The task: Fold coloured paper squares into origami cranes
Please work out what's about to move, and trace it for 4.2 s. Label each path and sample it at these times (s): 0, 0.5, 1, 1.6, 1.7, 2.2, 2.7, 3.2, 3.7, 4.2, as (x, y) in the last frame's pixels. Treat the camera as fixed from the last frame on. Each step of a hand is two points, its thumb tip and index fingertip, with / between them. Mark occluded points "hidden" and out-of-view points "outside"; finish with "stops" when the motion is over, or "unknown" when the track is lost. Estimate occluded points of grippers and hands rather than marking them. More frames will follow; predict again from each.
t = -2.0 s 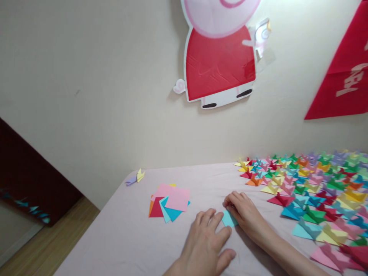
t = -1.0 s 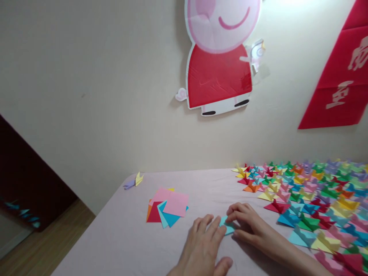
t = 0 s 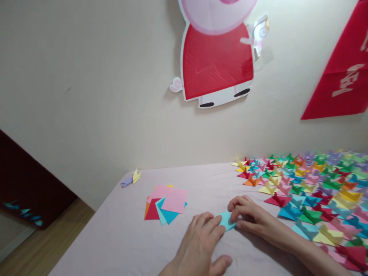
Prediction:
left hand: (232, 264)/(228, 232) (231, 264)/(229, 242) (232, 261)/(230, 241) (234, 263)/(233, 237) (234, 263)/(232, 237) (236, 264)/(232, 238) (237, 263)/(232, 237) (237, 262)/(232, 235) (236, 263)/(233, 237) (235, 262)/(231, 239)
right hand: (236, 223)/(234, 227) (230, 219)/(233, 226) (228, 217)/(230, 224) (229, 217)/(230, 224) (229, 217)/(230, 224) (228, 216)/(229, 223) (229, 217)/(228, 221) (232, 223)/(227, 217) (234, 222)/(227, 215) (237, 220)/(228, 214)

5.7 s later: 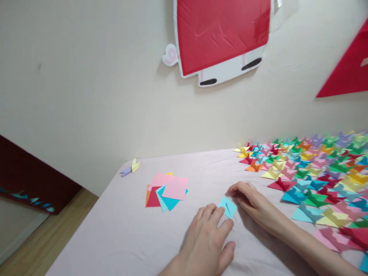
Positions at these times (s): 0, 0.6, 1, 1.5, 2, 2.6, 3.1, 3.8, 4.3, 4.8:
light blue folded paper: (228, 208) (225, 213) (224, 215) (223, 217) (223, 216) (226, 218) (225, 218) (225, 215) (226, 218) (221, 217)
left hand: (235, 248)/(234, 228) (221, 223)/(229, 215) (223, 227)/(224, 221) (217, 217)/(220, 220) (216, 218)/(220, 219) (216, 218)/(221, 219) (215, 218)/(220, 217) (216, 218)/(221, 218) (214, 218)/(221, 217) (219, 220)/(221, 216)
right hand: (237, 198)/(231, 199) (238, 216)/(230, 216) (234, 212)/(229, 218) (229, 212)/(229, 219) (228, 212)/(230, 218) (231, 211)/(229, 217) (230, 214)/(229, 219) (231, 217)/(227, 217) (235, 214)/(228, 217) (231, 215)/(228, 217)

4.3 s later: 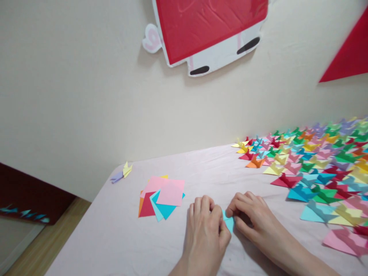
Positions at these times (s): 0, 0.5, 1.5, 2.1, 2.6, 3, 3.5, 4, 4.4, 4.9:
light blue folded paper: (228, 222) (223, 222) (224, 220) (226, 223) (226, 227) (225, 228) (222, 215) (222, 215) (224, 217) (231, 224)
left hand: (215, 223)/(222, 221) (221, 225)/(222, 221) (215, 231)/(223, 223) (213, 229)/(222, 221) (217, 233)/(225, 224) (218, 231)/(227, 218) (220, 219)/(223, 219) (218, 219)/(221, 219) (211, 221)/(220, 220) (213, 239)/(231, 232)
right hand: (237, 217)/(230, 221) (233, 218)/(230, 222) (231, 223)/(228, 221) (239, 217)/(229, 221) (239, 201)/(241, 214) (243, 202)/(246, 214) (248, 202)/(244, 213) (244, 200)/(241, 212) (234, 218)/(228, 214) (242, 218)/(236, 229)

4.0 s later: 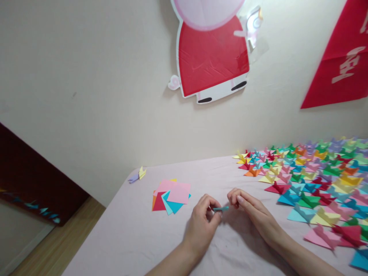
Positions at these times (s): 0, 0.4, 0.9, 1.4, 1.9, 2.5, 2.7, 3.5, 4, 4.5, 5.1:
light blue folded paper: (221, 209) (222, 210) (229, 219) stops
left hand: (218, 213)/(220, 212) (212, 214)/(218, 212) (213, 230)/(229, 225) (215, 237)/(231, 229) (216, 238)/(230, 231) (225, 234)/(231, 229) (225, 234)/(231, 230) (225, 230)/(230, 229) (227, 234)/(231, 228) (226, 232)/(230, 230) (220, 236)/(228, 236)
right hand: (237, 196)/(235, 206) (230, 212)/(225, 208) (238, 214)/(232, 223) (243, 224)/(235, 225) (232, 214)/(234, 222) (231, 214)/(234, 221) (232, 214)/(233, 221) (233, 214)/(232, 219) (234, 221)/(229, 217) (238, 222)/(229, 216) (243, 220)/(231, 215)

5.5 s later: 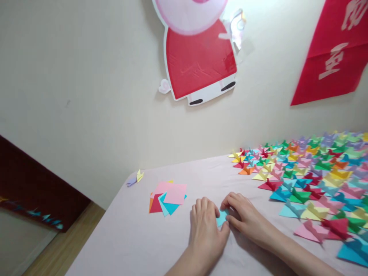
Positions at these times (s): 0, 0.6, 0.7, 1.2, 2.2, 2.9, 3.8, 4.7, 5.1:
light blue folded paper: (221, 219) (221, 217) (221, 217) (217, 230) (218, 213) stops
left hand: (219, 222)/(219, 218) (210, 230)/(218, 216) (212, 233)/(222, 213) (216, 236)/(219, 227) (213, 217)/(216, 221) (211, 215)/(213, 219) stops
right hand: (233, 218)/(224, 214) (234, 218)/(224, 212) (234, 217)/(224, 212) (229, 204)/(229, 207) (227, 215)/(223, 218) (221, 211)/(223, 216) (225, 209)/(222, 214) (226, 214)/(220, 212) (231, 211)/(222, 212)

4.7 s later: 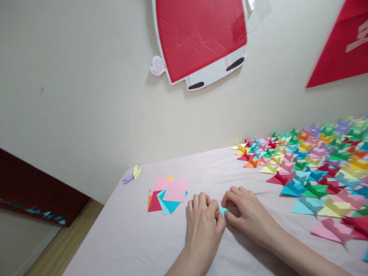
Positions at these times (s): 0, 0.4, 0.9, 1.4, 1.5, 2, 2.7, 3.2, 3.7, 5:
left hand: (214, 213)/(218, 214) (212, 214)/(217, 215) (215, 215)/(216, 212) (216, 216)/(217, 210) (214, 218)/(217, 210) (211, 229)/(223, 214) (215, 239)/(222, 228) (217, 236)/(226, 225) (217, 235)/(225, 223) (215, 232)/(226, 223)
right hand: (231, 212)/(225, 210) (236, 208)/(227, 210) (230, 210)/(226, 211) (229, 210)/(225, 211) (230, 210)/(225, 211) (227, 210)/(226, 211) (234, 207)/(227, 210) (228, 212)/(224, 216) (237, 215)/(235, 222) (232, 210)/(226, 216)

